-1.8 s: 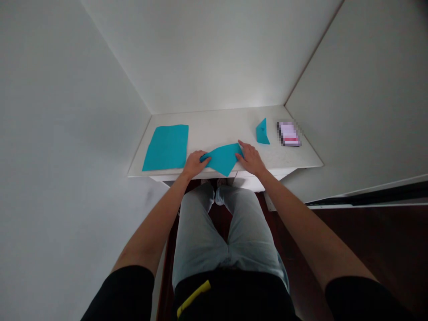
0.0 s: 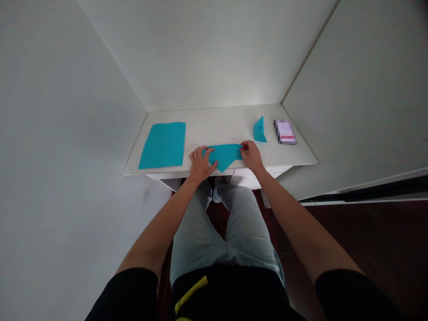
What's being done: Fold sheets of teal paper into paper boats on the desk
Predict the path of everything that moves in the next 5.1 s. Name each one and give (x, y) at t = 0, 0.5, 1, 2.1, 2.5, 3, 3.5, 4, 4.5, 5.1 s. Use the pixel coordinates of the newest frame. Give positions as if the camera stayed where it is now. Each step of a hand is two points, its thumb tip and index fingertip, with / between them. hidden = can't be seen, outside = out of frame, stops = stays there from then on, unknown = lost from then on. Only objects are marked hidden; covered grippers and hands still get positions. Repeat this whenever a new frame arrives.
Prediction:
teal folded paper boat: (224, 155) (217, 151) (214, 152) (216, 157) (217, 158) (218, 158) (219, 162) stops
left hand: (216, 161)/(213, 150) (208, 159)/(220, 155) (214, 161)/(217, 156) (217, 160)/(209, 144) (219, 162)/(209, 144) (209, 176)/(212, 162) (201, 167)/(204, 167) (203, 166)/(199, 156) (202, 162)/(201, 156) (202, 171)/(208, 164)
right hand: (241, 150)/(240, 146) (232, 162)/(229, 153) (228, 171)/(228, 161) (228, 158)/(229, 157) (229, 158)/(229, 153) (235, 152)/(232, 152) (234, 152)/(233, 152) (235, 152)/(232, 148) (234, 154)/(234, 138) (238, 154)/(233, 157)

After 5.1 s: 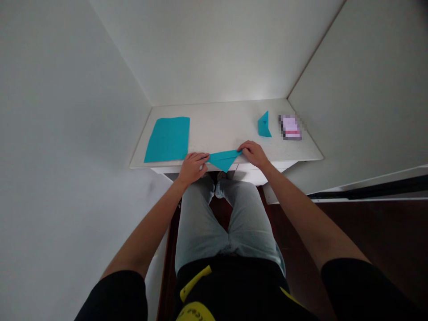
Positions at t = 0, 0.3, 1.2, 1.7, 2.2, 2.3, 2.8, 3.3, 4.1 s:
teal folded paper boat: (224, 159) (225, 159) (225, 161) (225, 150) (224, 152) (224, 152) (223, 156) (231, 142) (224, 140)
left hand: (206, 165)/(212, 159) (211, 169)/(214, 157) (211, 165)/(213, 159) (209, 155)/(208, 152) (212, 166)/(215, 157) (211, 166)/(214, 157) (209, 161)/(210, 160) (219, 151)/(216, 153) (221, 158)/(217, 157)
right hand: (242, 149)/(237, 152) (244, 141)/(238, 142) (234, 170)/(236, 153) (240, 152)/(243, 154) (241, 158)/(239, 152) (238, 163)/(239, 151) (237, 160)/(237, 157) (235, 142)/(248, 127) (227, 143)/(227, 140)

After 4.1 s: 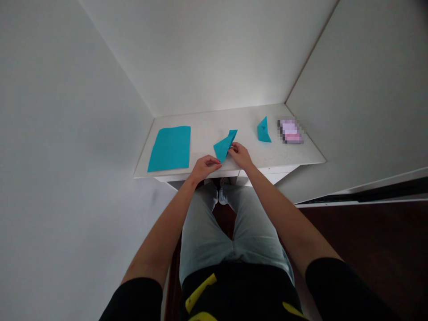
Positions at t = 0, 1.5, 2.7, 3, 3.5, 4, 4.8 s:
teal folded paper boat: (224, 147) (220, 150) (220, 158) (221, 156) (221, 158) (224, 160) (224, 161)
left hand: (222, 165)/(218, 165) (215, 154)/(211, 141) (208, 157)/(211, 155) (209, 160)/(214, 154) (214, 162)/(215, 159) (213, 164)/(214, 160) (220, 167)/(217, 154)
right hand: (227, 150)/(227, 146) (225, 151)/(226, 148) (230, 154)/(224, 150) (231, 154)/(225, 151) (230, 158)/(226, 158) (235, 161)/(233, 158) (230, 161)/(228, 151)

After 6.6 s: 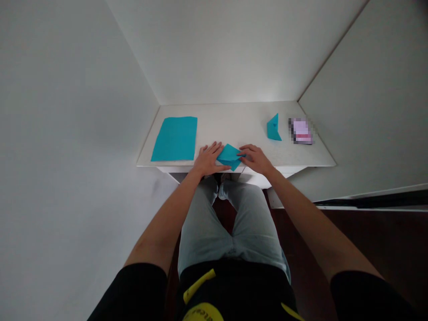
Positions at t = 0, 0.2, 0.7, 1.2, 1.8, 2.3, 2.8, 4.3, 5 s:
teal folded paper boat: (230, 157) (232, 158) (232, 159) (230, 158) (233, 158) (237, 164) (237, 155) stops
left hand: (229, 166)/(226, 147) (225, 156)/(226, 150) (221, 156)/(228, 149) (222, 156)/(228, 150) (218, 156)/(224, 149) (231, 167)/(232, 158) (225, 155)/(225, 154) (229, 163)/(233, 156) (228, 163)/(232, 153)
right hand: (240, 158)/(237, 155) (240, 155)/(240, 154) (240, 154)/(236, 151) (229, 169)/(228, 152) (242, 167)/(242, 154) (249, 160)/(248, 161) (248, 153)/(247, 153) (250, 156)/(247, 152) (241, 163)/(240, 149)

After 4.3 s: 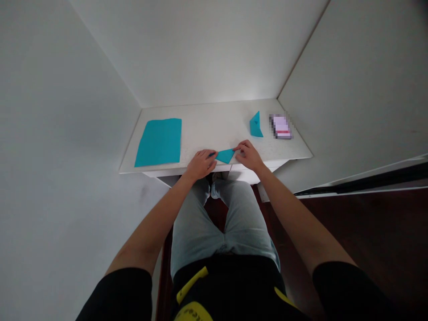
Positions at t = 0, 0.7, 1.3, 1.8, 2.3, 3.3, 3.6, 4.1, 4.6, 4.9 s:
teal folded paper boat: (225, 155) (223, 156) (224, 161) (220, 139) (225, 145) (217, 146) (216, 147) (217, 151) (216, 142) (215, 139)
left hand: (215, 162)/(219, 155) (214, 163)/(218, 153) (215, 165)/(216, 161) (213, 146)/(212, 150) (215, 153)/(215, 147) (207, 150)/(214, 147) (216, 156)/(211, 146) (212, 146)/(214, 150) (203, 140)/(203, 142) (198, 138)/(197, 144)
right hand: (235, 154)/(233, 150) (226, 162)/(225, 148) (230, 168)/(233, 151) (225, 148)/(225, 146) (223, 148)/(224, 149) (224, 150)/(219, 148) (218, 152)/(218, 141) (220, 144)/(222, 151) (227, 138)/(230, 141) (232, 136)/(236, 139)

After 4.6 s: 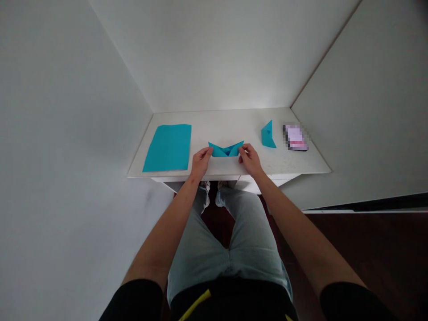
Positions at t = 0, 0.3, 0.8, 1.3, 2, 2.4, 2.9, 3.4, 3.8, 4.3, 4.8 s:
teal folded paper boat: (226, 151) (226, 148) (224, 152) (226, 153) (222, 154) (223, 155) (224, 155) (224, 153) (235, 145) (294, 138) (284, 141)
left hand: (213, 148)/(213, 149) (208, 146)/(206, 151) (210, 149)/(201, 144) (221, 157)/(218, 150) (218, 154)/(212, 146) (209, 153)/(204, 145) (213, 159)/(212, 151) (211, 157)/(216, 157) (212, 152)/(205, 140) (218, 158)/(212, 149) (219, 158)/(212, 150)
right hand: (238, 147)/(241, 151) (244, 145)/(247, 148) (239, 148)/(243, 150) (236, 154)/(235, 148) (221, 166)/(218, 154) (230, 165)/(233, 150) (234, 161)/(236, 146) (237, 161)/(237, 160) (247, 158)/(242, 158) (294, 153)/(289, 151) (248, 158)/(247, 155)

